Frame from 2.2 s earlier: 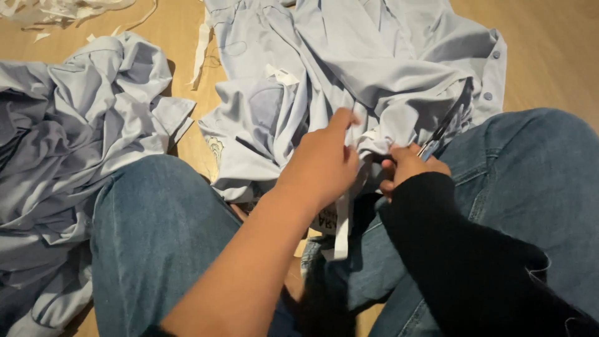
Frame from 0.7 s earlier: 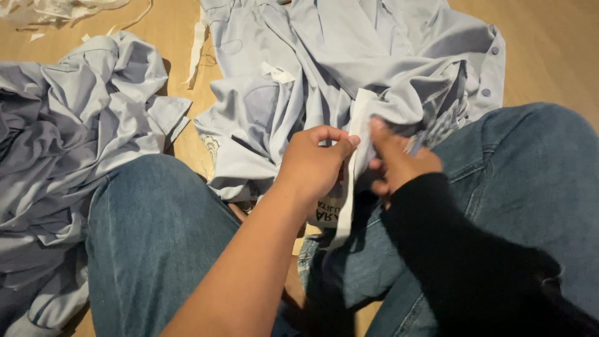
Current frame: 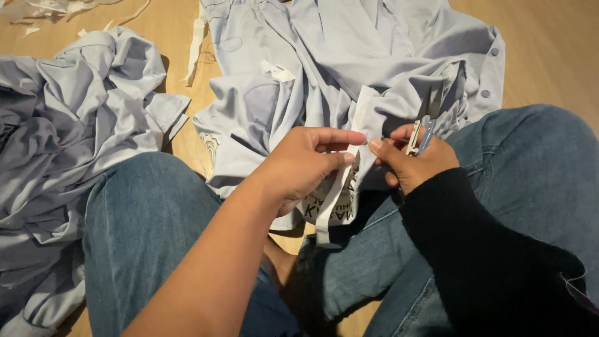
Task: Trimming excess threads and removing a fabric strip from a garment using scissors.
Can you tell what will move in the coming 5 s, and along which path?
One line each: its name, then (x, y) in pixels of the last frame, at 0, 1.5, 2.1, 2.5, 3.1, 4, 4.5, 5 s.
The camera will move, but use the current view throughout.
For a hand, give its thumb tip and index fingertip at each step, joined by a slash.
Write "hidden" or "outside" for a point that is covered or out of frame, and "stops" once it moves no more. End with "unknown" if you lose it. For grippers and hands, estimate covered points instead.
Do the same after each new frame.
blue-handled thread snips: (423, 126) (376, 186) (375, 180) (370, 186) (368, 191) (370, 193) (373, 192) (378, 186)
long white fabric strip: (343, 170) (355, 172) (356, 173) (355, 173) (354, 176) (352, 179) (358, 178) (359, 179)
left hand: (352, 160)/(361, 143) (356, 163)/(352, 138) (357, 150)/(357, 160) (353, 155)/(356, 162) (348, 161)/(356, 166) (348, 164)/(353, 164) (355, 139)/(355, 150) (355, 141)/(358, 147)
right hand: (374, 148)/(393, 140) (374, 158)/(370, 200) (375, 154)/(366, 193) (369, 156)/(359, 194) (366, 158)/(360, 198) (366, 162)/(362, 202) (373, 167)/(367, 203) (377, 162)/(370, 204)

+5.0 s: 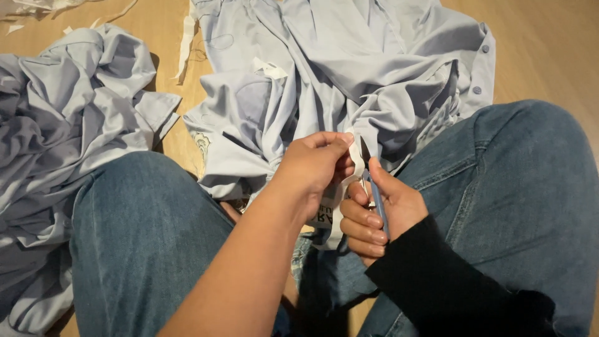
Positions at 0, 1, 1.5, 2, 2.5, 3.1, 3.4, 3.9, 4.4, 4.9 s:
left hand: (350, 138)/(353, 144) (340, 141)/(346, 142) (340, 143)/(345, 144) (339, 139)/(343, 141) (340, 146)/(345, 148) (347, 155)/(354, 155) (349, 156)/(355, 152) (341, 159)/(352, 156) (345, 162)/(357, 159) (343, 160)/(354, 161)

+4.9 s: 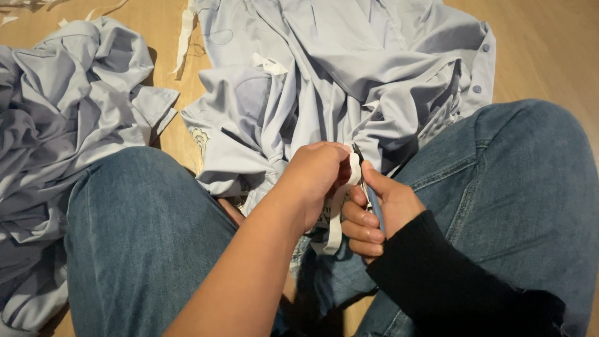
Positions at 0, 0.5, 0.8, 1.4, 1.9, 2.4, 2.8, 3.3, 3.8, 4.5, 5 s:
blue-handled thread snips: (369, 189) (370, 190) (373, 186) (375, 183) (374, 176) (372, 177) (371, 179) (373, 186) (386, 181) (384, 182) (380, 186)
long white fabric strip: (350, 183) (346, 187) (344, 186) (350, 177) (349, 174) (353, 169) (356, 168) (358, 167) (363, 170) stops
left hand: (343, 157)/(354, 159) (358, 137)/(353, 143) (349, 133)/(357, 139) (351, 136)/(355, 138) (355, 138)/(357, 140) (361, 144)/(365, 145) (361, 149)/(363, 153) (356, 151)/(360, 153) (368, 155)/(378, 153) (355, 147)/(362, 148) (363, 151)/(369, 151)
right hand: (366, 161)/(359, 199) (365, 159)/(361, 198) (372, 157)/(364, 196) (373, 154)/(363, 197) (371, 149)/(364, 186) (371, 149)/(360, 185) (371, 151)/(358, 187) (372, 156)/(361, 195) (387, 151)/(375, 186) (384, 150)/(375, 192) (378, 157)/(368, 196)

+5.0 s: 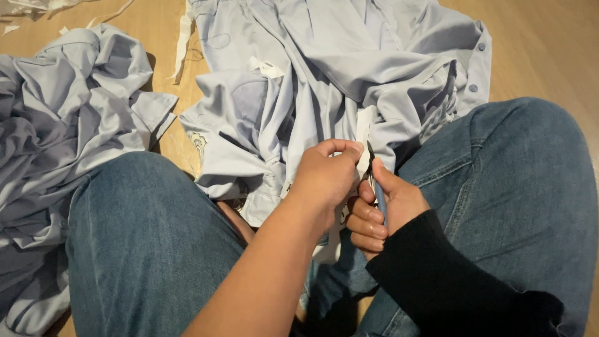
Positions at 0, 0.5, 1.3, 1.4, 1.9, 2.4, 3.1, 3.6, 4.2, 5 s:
long white fabric strip: (358, 173) (360, 173) (356, 178) (358, 178) (359, 177) (353, 184) (354, 185) (354, 187) (355, 189) (354, 193)

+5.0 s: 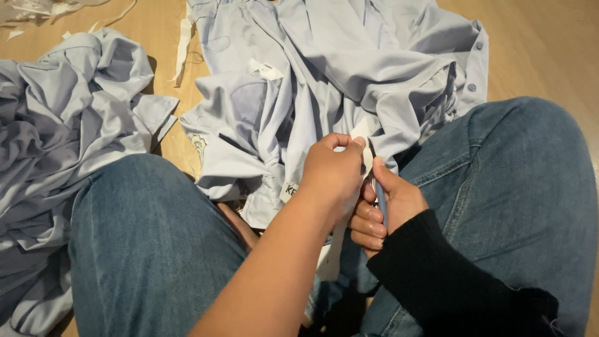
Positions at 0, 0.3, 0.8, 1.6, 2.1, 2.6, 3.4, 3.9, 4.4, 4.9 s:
long white fabric strip: (355, 192) (356, 197) (357, 200) (354, 204) (356, 204) (358, 205) (358, 207) (358, 207) (355, 208) (348, 208)
left hand: (365, 148)/(371, 154) (357, 145)/(362, 150) (364, 149)/(371, 155) (363, 152)/(371, 160) (369, 157)/(375, 167) (360, 147)/(363, 154) (357, 149)/(359, 156) (355, 152)/(362, 159) (355, 150)/(363, 157) (352, 154)/(348, 152)

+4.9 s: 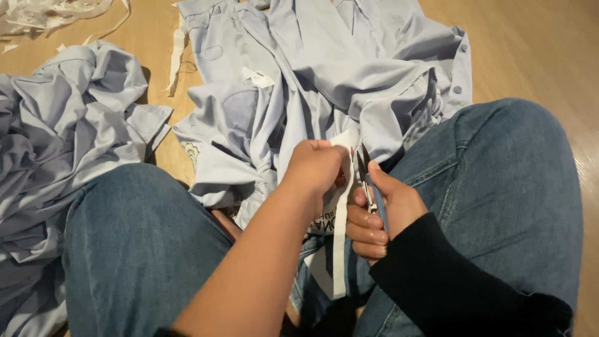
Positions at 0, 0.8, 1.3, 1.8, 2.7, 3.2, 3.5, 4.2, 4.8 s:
blue-handled thread snips: (371, 187) (358, 165) (343, 176) (349, 208) (353, 199) (347, 204) (340, 195) stops
light blue button-up shirt: (327, 98) (323, 100) (318, 98) stops
long white fabric strip: (341, 211) (343, 212) (335, 215) (326, 211) (333, 206) (324, 210) stops
left hand: (344, 158)/(340, 156) (317, 158)/(315, 166) (307, 153)/(306, 157) (305, 149)/(305, 156) (308, 147)/(303, 156) (306, 152)/(309, 158) (312, 161)/(313, 165) (310, 160)/(310, 165) (303, 164)/(309, 168)
right hand: (369, 161)/(357, 201) (354, 137)/(341, 181) (338, 152)/(324, 190) (335, 181)/(338, 228) (342, 167)/(343, 215) (336, 171)/(328, 217) (331, 165)/(326, 207) (331, 174)/(328, 213) (333, 174)/(328, 213)

